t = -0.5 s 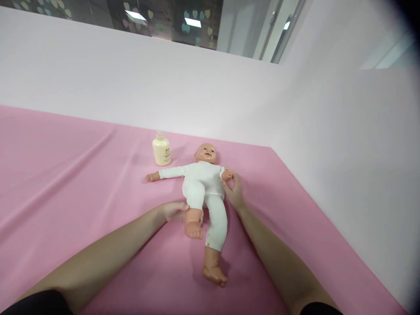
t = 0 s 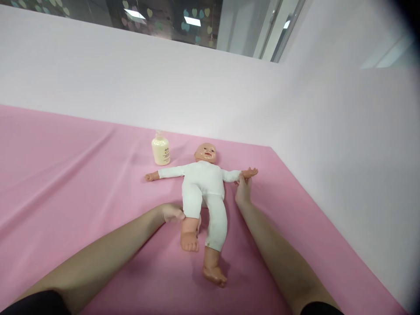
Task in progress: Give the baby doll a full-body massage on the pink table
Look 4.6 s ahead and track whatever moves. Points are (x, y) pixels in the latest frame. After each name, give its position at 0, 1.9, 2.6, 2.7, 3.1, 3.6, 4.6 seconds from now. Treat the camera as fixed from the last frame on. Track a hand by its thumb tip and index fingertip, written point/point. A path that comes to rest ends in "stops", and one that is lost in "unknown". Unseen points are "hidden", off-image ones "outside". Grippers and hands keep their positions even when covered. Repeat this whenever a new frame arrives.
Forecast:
left hand: (187, 207)/(194, 219) (185, 202)/(191, 217) (190, 183)/(195, 201) (190, 184)/(196, 202) unknown
right hand: (242, 173)/(252, 166) (241, 174)/(250, 166) (216, 187)/(209, 180) (216, 186)/(210, 179) (233, 174)/(242, 164) (239, 173)/(252, 166) (217, 184)/(215, 175)

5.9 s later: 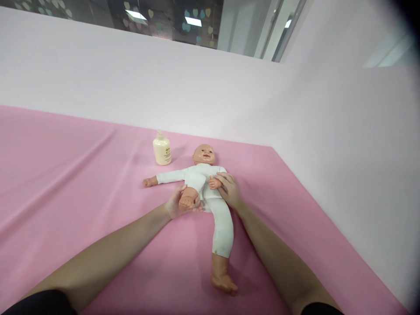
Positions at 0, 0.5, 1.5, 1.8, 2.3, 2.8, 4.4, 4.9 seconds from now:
right hand: (219, 185)/(213, 177) (218, 185)/(214, 177) (218, 185)/(213, 177) (218, 185)/(213, 178) (218, 185)/(213, 178) (218, 185)/(212, 178) (221, 182)/(222, 171) (237, 174)/(248, 163)

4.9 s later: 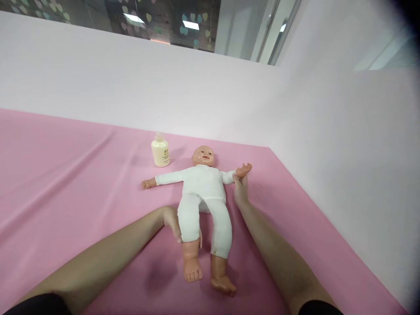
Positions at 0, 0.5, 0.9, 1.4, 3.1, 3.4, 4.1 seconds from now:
right hand: (235, 174)/(246, 164) (241, 174)/(248, 165) (241, 173)/(247, 165) (249, 172)/(247, 167) (247, 171)/(243, 174) unknown

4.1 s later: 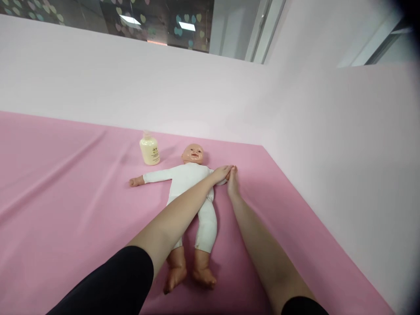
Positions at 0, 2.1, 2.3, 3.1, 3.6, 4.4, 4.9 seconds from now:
right hand: (233, 168)/(229, 165) (226, 174)/(222, 168) unknown

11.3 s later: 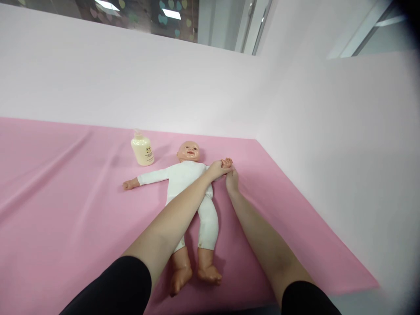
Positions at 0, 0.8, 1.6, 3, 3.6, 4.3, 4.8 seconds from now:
left hand: (233, 169)/(227, 171) (230, 169)/(228, 171) (230, 171)/(229, 171) (229, 172)/(229, 175) (229, 174)/(231, 174) (232, 166)/(234, 171) (230, 160)/(229, 169)

